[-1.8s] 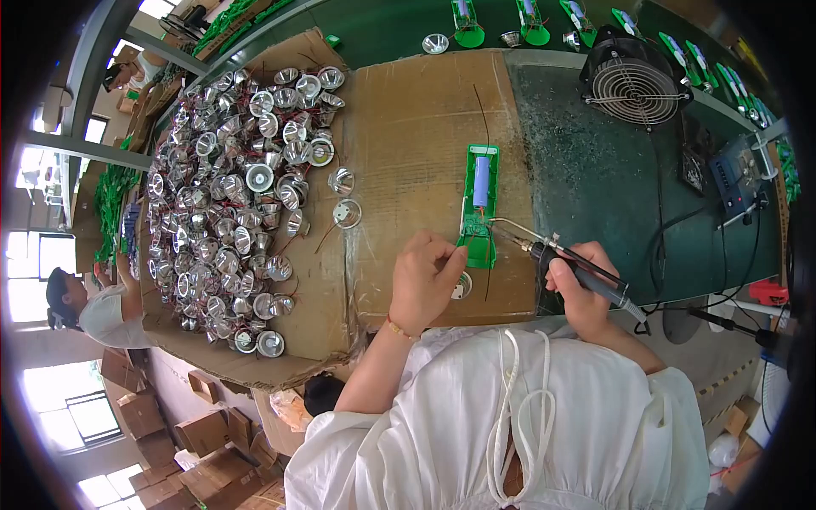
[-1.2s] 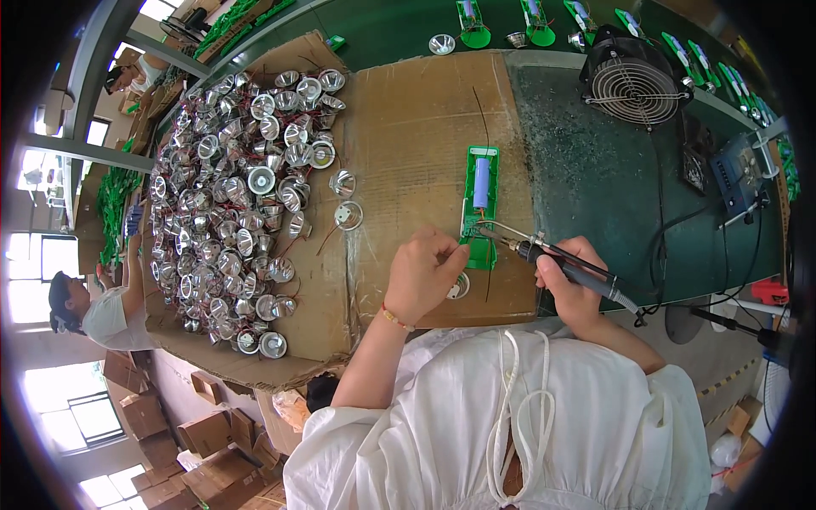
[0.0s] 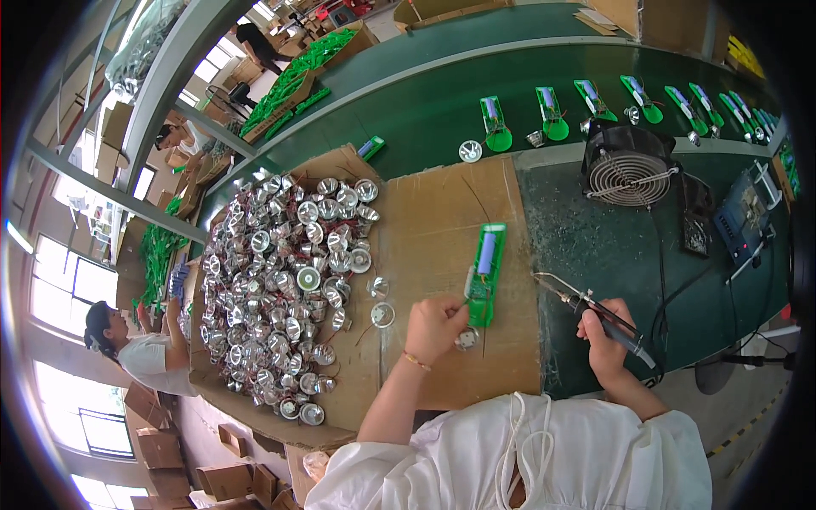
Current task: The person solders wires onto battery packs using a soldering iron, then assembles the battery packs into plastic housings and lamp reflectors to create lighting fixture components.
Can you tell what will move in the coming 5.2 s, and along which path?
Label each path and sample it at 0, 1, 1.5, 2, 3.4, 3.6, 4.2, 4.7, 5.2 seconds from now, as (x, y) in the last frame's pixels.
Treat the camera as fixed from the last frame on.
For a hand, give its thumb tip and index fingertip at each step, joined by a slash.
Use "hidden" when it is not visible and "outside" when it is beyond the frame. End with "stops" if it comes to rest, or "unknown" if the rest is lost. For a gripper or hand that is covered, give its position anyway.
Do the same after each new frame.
soldering iron with solder feeder: (597, 319) (600, 319) (592, 325) (596, 317) (600, 300) (601, 304) (570, 332) stops
green housing with battery: (486, 274) (463, 130) stops
green housing with battery: (370, 149) (370, 149) (381, 151) (429, 147) (487, 283) stops
silver lamp reflector with wires: (467, 338) (438, 162) stops
silver lamp reflector with wires: (383, 314) (383, 314) (383, 314) (383, 314) hidden hidden (478, 354) stops
left hand: (465, 306)/(461, 310) (415, 149)/(418, 153) (380, 156)/(358, 148) (444, 140)/(414, 113) (453, 317)/(442, 311) (455, 318)/(449, 306) (482, 317)/(476, 321) stops
right hand: (588, 311)/(595, 310) (584, 313)/(590, 310) (581, 324)/(591, 321) (580, 310)/(586, 307) (593, 292)/(593, 295) (591, 297)/(593, 297) (547, 331)/(556, 324) stops

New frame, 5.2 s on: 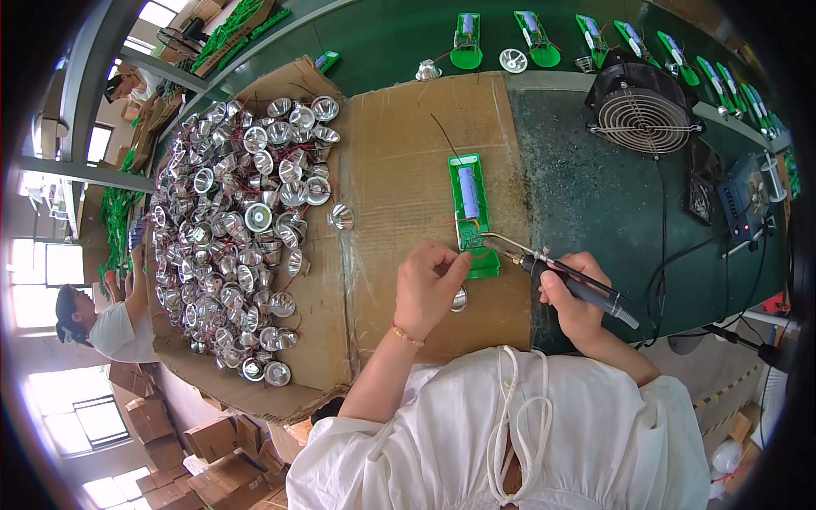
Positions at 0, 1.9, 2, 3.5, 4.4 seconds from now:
soldering iron with solder feeder: (569, 278) (575, 275) (572, 273) (581, 271) (587, 241)
green housing with battery: (326, 61) (326, 61) (326, 61) (333, 71) (461, 204)
silver lamp reflector with wires: (459, 298) (474, 299) (466, 303) (427, 62) (427, 62)
left hand: (466, 254)/(456, 262) (465, 248)/(458, 259) (454, 252)/(447, 265) (343, 58)/(327, 53) (347, 162)/(310, 150)
right hand: (546, 272)/(555, 269) (564, 260)/(567, 257) (557, 260)/(560, 256) (556, 250)/(565, 244) (564, 223)/(564, 226)

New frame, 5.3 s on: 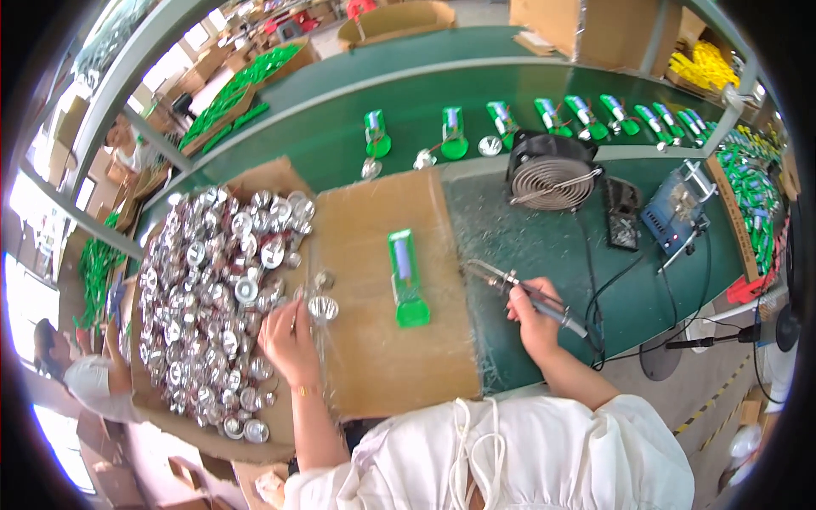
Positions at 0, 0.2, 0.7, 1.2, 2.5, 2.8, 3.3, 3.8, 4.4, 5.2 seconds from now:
soldering iron with solder feeder: (530, 295) (531, 304) (511, 319) (496, 319) (514, 303) (490, 310) (486, 306) (501, 305) (538, 298) (539, 301)
silver lamp reflector with wires: hidden hidden (383, 354) (385, 325) hidden (394, 343) (395, 341) (396, 347) hidden hidden
silver lamp reflector with wires: (323, 307) (305, 296) stops
left hand: (299, 308)/(298, 303) (282, 307)/(281, 304) (388, 327)/(388, 324) (405, 312)/(401, 317) (409, 324)/(405, 317) (405, 311)/(401, 315) (405, 310)/(402, 316) (403, 313)/(397, 320) (403, 318)/(392, 305) (381, 334)/(387, 304)
right hand: (514, 289)/(518, 290) (513, 294)/(518, 295) (493, 321)/(500, 310) (470, 317)/(481, 313) (495, 301)/(503, 294) (468, 308)/(478, 305) (464, 302)/(472, 304) (481, 301)/(489, 301) (521, 291)/(528, 292) (529, 294)/(532, 293)

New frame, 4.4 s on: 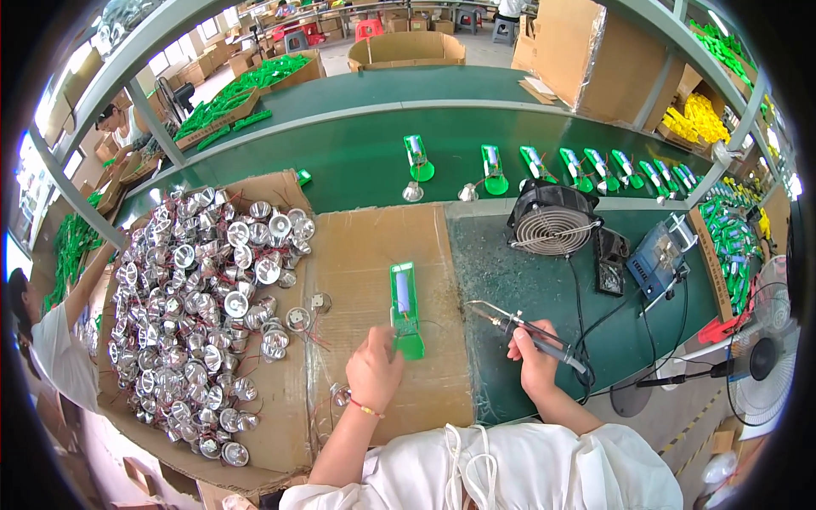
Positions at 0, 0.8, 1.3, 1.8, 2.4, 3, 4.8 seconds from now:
green housing with battery: (405, 310) (405, 320) (410, 320) (409, 318) (427, 317) (423, 318) (371, 253)
silver lamp reflector with wires: hidden hidden (347, 328) (347, 328) (347, 328) hidden (395, 294)
left hand: (398, 348)/(388, 334) (377, 363)/(386, 333) (382, 350)/(390, 339) (381, 343)/(384, 338) (405, 352)/(407, 340) (406, 344)/(397, 318) (326, 241)/(283, 216)

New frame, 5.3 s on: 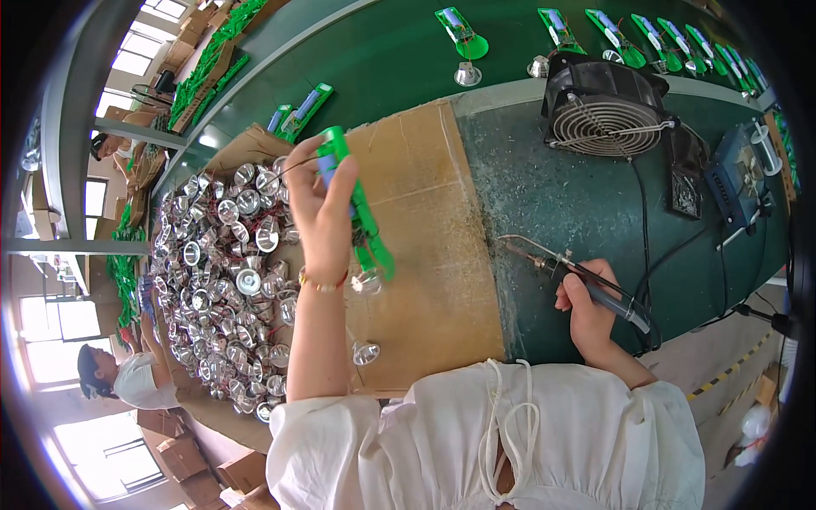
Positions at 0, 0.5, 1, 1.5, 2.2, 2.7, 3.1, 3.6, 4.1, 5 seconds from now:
soldering iron with solder feeder: (580, 279) (581, 300) (586, 297) (580, 273) (583, 286) (586, 296) (546, 345) (542, 336) (546, 334) (547, 344)
green housing with battery: (353, 204) (397, 64) (413, 70) stops
green housing with battery: (305, 112) (305, 112) (314, 105) (438, 284) (449, 287) stops
silver lamp reflector with wires: (366, 282) (373, 193) (382, 117) stops
silver lamp reflector with wires: (366, 353) hidden hidden hidden (401, 328) (418, 345) (432, 359) (438, 362) (437, 362) (447, 369)
left hand: (349, 157)/(321, 133) (413, 50)/(393, 43) (323, 117)/(319, 85) (457, 271)/(425, 223) (407, 322)/(389, 313) (411, 298)/(402, 296) (435, 319)/(432, 323) (440, 320)/(436, 325) (439, 319)/(435, 325) (447, 328)/(444, 329)
right hand: (569, 273)/(574, 272) (566, 297)/(575, 290) (564, 290)/(572, 285) (568, 267)/(570, 266) unknown

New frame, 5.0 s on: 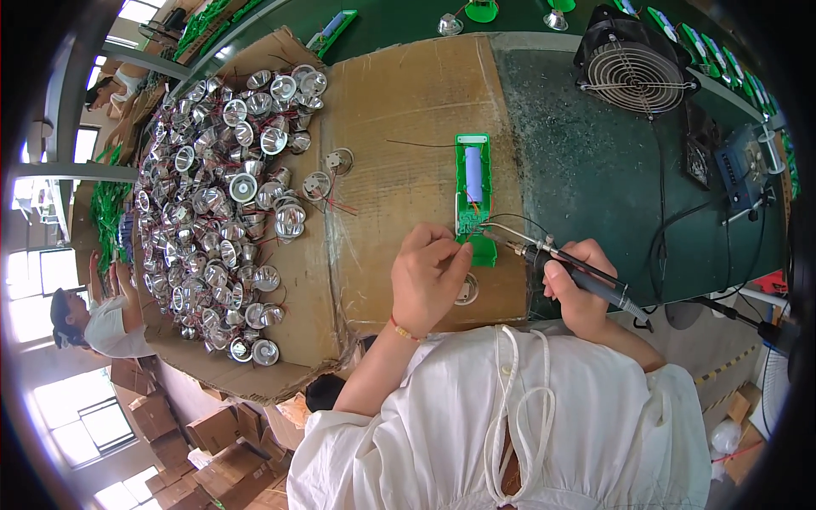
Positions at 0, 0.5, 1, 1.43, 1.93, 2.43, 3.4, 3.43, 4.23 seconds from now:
soldering iron with solder feeder: (574, 270) (579, 261) (612, 222) (609, 236) (606, 219) (606, 209) (599, 238) (594, 240) (568, 245)
green housing with battery: (474, 200) (474, 200) (457, 89) outside stops
green housing with battery: (331, 32) (331, 32) (331, 32) (341, 27) (416, 77) (458, 171) stops
silver lamp reflector with wires: (465, 289) (465, 287) (473, 165) (433, 28) stops
silver lamp reflector with wires: (338, 161) (338, 161) (338, 161) hidden hidden hidden (418, 258) (418, 259) hidden
silver lamp reflector with wires: (316, 185) (316, 185) (316, 185) (318, 186) (320, 187) (322, 188) (352, 191) stops
left hand: (465, 246)/(460, 248) (463, 247)/(456, 249) (434, 140)/(429, 148) (368, 7)/outside (423, 87)/(396, 45) (370, 184)/(360, 164) (420, 216)/(407, 193) (422, 217)/(410, 198) (446, 221)/(441, 222)
right hand: (550, 263)/(559, 259) (567, 255)/(575, 249) (599, 209)/(603, 210) (585, 230)/(598, 227) (591, 209)/(597, 210) (596, 194)/(598, 200) (586, 227)/(591, 224) (581, 232)/(587, 227) (545, 243)/(555, 235)

